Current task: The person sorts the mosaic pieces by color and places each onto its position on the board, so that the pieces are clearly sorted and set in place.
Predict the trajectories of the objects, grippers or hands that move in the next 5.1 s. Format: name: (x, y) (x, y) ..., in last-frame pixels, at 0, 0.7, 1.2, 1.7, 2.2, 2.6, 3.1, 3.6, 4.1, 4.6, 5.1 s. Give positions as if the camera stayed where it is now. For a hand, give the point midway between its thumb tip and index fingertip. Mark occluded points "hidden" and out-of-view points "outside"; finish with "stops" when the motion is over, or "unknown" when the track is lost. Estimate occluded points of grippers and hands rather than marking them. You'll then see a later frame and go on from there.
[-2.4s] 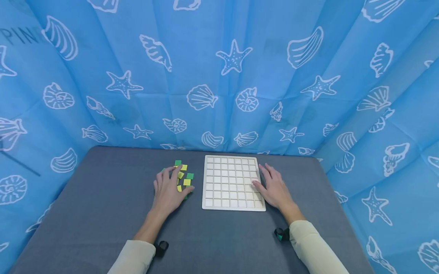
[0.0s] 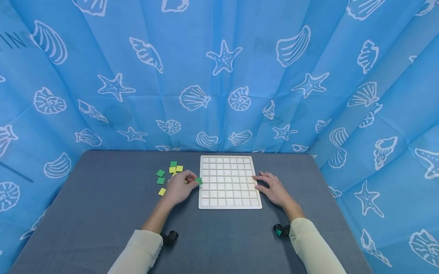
green square tile: (199, 180) (215, 180) (228, 183) (239, 185) (248, 189) (252, 191) (254, 194) stops
left hand: (203, 181) (220, 179) (232, 181) (243, 183) (252, 187) (257, 190) (258, 193) (258, 184) (253, 178) unknown

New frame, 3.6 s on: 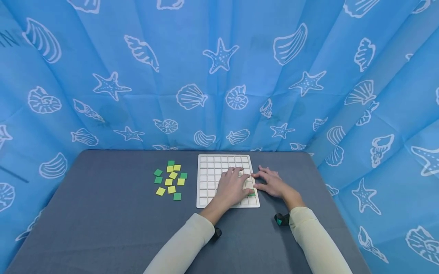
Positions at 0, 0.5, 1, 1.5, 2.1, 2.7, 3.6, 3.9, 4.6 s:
green square tile: (184, 175) (184, 175) (184, 175) (184, 175) (184, 175) (184, 175) (184, 176) (186, 173) (199, 172)

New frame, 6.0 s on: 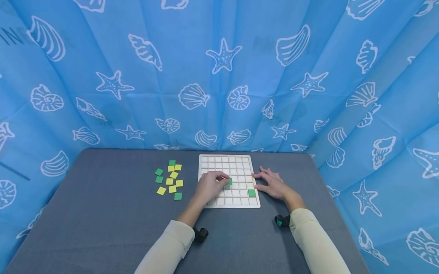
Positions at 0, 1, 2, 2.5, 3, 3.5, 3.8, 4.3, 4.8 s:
green square tile: (230, 182) (243, 189) (245, 193) stops
left hand: (234, 180) (248, 187) (249, 194) (252, 189) (254, 183) (243, 183) unknown

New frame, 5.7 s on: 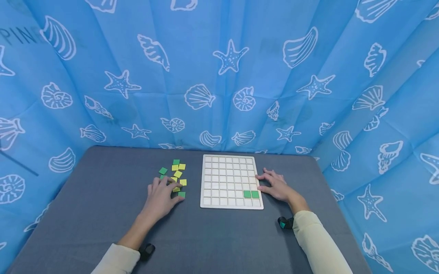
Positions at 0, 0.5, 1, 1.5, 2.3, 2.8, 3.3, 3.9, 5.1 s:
green square tile: (182, 195) (182, 195) (183, 190) (191, 186) (215, 182) (225, 183) (235, 186) (240, 192) (240, 193)
left hand: (187, 192) (187, 195) (189, 193) (195, 186) (220, 180) (229, 181) (239, 185) (245, 190) (246, 190)

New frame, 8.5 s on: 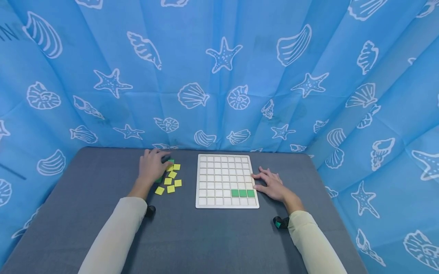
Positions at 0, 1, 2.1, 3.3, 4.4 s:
green square tile: (171, 161) (171, 162) (176, 161) (207, 176) (227, 191)
left hand: (175, 158) (173, 163) (179, 159) (211, 175) (231, 190)

